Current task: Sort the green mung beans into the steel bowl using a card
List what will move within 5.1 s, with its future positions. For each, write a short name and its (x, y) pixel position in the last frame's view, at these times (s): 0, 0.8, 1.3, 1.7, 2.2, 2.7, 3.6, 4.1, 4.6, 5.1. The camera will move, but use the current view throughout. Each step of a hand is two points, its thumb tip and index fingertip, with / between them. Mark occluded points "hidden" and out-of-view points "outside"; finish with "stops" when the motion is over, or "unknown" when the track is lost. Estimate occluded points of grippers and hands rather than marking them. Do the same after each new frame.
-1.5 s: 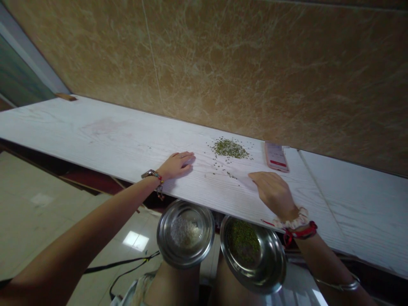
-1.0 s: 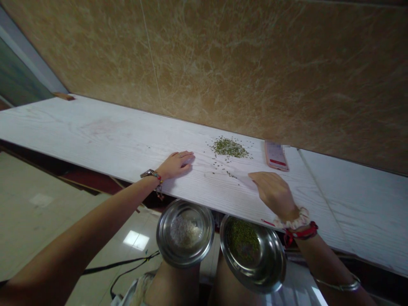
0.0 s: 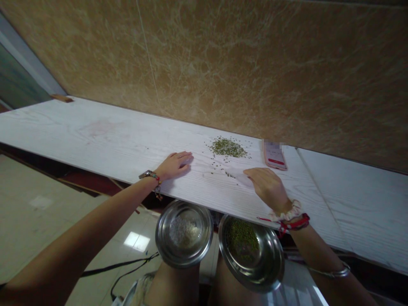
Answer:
translucent white card: (240, 177) (242, 186) (239, 177) (240, 172) (238, 177) (237, 176) (228, 170) (222, 162) (225, 162) (218, 161)
right hand: (253, 176)/(241, 175) (257, 184)/(245, 184) (251, 176)/(240, 174) (250, 169)/(241, 168) (249, 173)/(239, 172) (248, 174)/(237, 172) (236, 168)/(229, 167) (231, 163)/(223, 159) (234, 164)/(227, 161) (225, 162)/(218, 161)

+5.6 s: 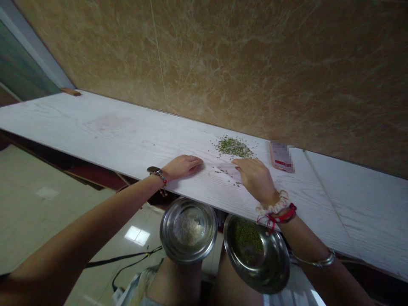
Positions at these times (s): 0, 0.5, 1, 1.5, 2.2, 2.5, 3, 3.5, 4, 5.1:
translucent white card: (229, 170) (223, 180) (241, 192) (265, 189) (258, 205) (255, 218) (263, 215) (253, 211) (266, 219) (248, 153)
left hand: (197, 167)/(201, 165) (193, 163)/(197, 162) (193, 163)/(196, 162) (197, 170)/(204, 170) (207, 181)/(213, 172) (207, 180)/(213, 172) (208, 180)/(213, 172) (207, 180)/(212, 172) (207, 180)/(212, 171) (204, 160)/(208, 152)
right hand: (238, 166)/(229, 164) (231, 171)/(221, 173) (257, 187)/(244, 191) (277, 185)/(265, 183) (271, 207)/(258, 202) (277, 230)/(260, 223) (282, 219)/(266, 212) (270, 207)/(253, 207) (284, 217)/(268, 215) (257, 158)/(248, 155)

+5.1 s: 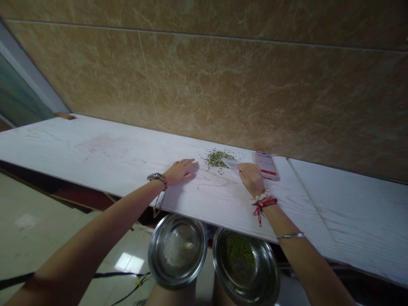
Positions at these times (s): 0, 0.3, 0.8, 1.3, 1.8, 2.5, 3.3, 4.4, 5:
translucent white card: (233, 165) (225, 160) (222, 169) (227, 170) (235, 174) (238, 175) (244, 174) (249, 178) (252, 178)
right hand: (241, 169)/(233, 167) (234, 164)/(226, 163) (229, 172)/(222, 172) (235, 171)/(228, 171) (246, 174)/(238, 174) (245, 172)/(237, 173) (251, 170)/(244, 170) (259, 173)/(249, 172) (262, 172)/(253, 172)

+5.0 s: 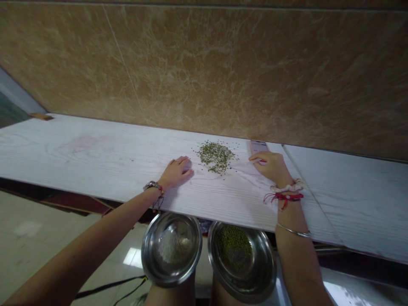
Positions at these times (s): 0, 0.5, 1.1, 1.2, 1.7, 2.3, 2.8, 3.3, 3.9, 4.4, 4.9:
translucent white card: (245, 168) (246, 168) (242, 168) (241, 168) (244, 169) (245, 168) (241, 170) (242, 170) (242, 171) (249, 179) (245, 184)
right hand: (255, 161)/(247, 162) (255, 161)/(246, 161) (252, 161)/(243, 162) (251, 162)/(242, 163) (253, 162)/(243, 163) (257, 161)/(249, 162) (254, 163)/(244, 164) (254, 162)/(244, 164) (254, 163)/(245, 164) (260, 173)/(249, 174) (258, 192)/(247, 187)

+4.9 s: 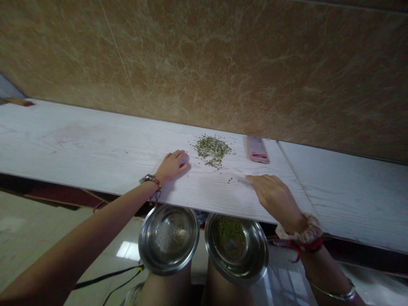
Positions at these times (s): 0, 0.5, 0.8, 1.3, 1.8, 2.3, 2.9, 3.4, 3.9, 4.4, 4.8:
translucent white card: (242, 178) (236, 178) (240, 190) (248, 186) (237, 207) (232, 217) (240, 181) (232, 174) (234, 168) (230, 170) (227, 168)
left hand: (187, 164)/(187, 156) (189, 171)/(189, 160) (191, 175)/(190, 163) (188, 174)/(190, 165) (189, 176)/(194, 171) (190, 177)/(194, 172) (188, 175)/(192, 168) stops
right hand: (254, 185)/(243, 180) (250, 182)/(239, 178) (253, 187)/(243, 190) (258, 189)/(248, 186) (247, 205)/(234, 201) (250, 225)/(237, 221) (251, 182)/(243, 178) (243, 174)/(235, 171) (243, 169)/(236, 166) (238, 169)/(231, 166) (235, 167)/(228, 165)

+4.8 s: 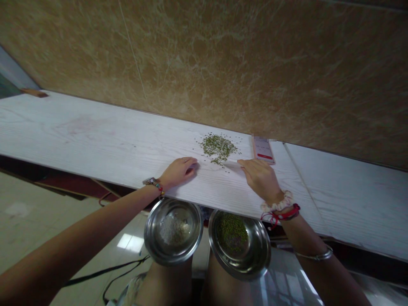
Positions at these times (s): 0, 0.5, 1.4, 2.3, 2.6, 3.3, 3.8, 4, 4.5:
translucent white card: (234, 167) (235, 171) (239, 181) (238, 190) (242, 200) (241, 211) (245, 185) (241, 164) (231, 149)
left hand: (193, 170)/(199, 164) (193, 170)/(198, 164) (199, 183)/(204, 176) (201, 188)/(209, 182) (201, 188)/(212, 181) (201, 188)/(210, 181) (200, 180)/(205, 170) (197, 170)/(199, 161) (192, 163)/(192, 157)
right hand: (242, 166)/(235, 163) (245, 169)/(236, 167) (250, 178)/(241, 178) (253, 190)/(239, 187) (256, 196)/(245, 196) (260, 215)/(246, 213) (260, 188)/(248, 183) (253, 164)/(244, 161) (242, 149)/(234, 147)

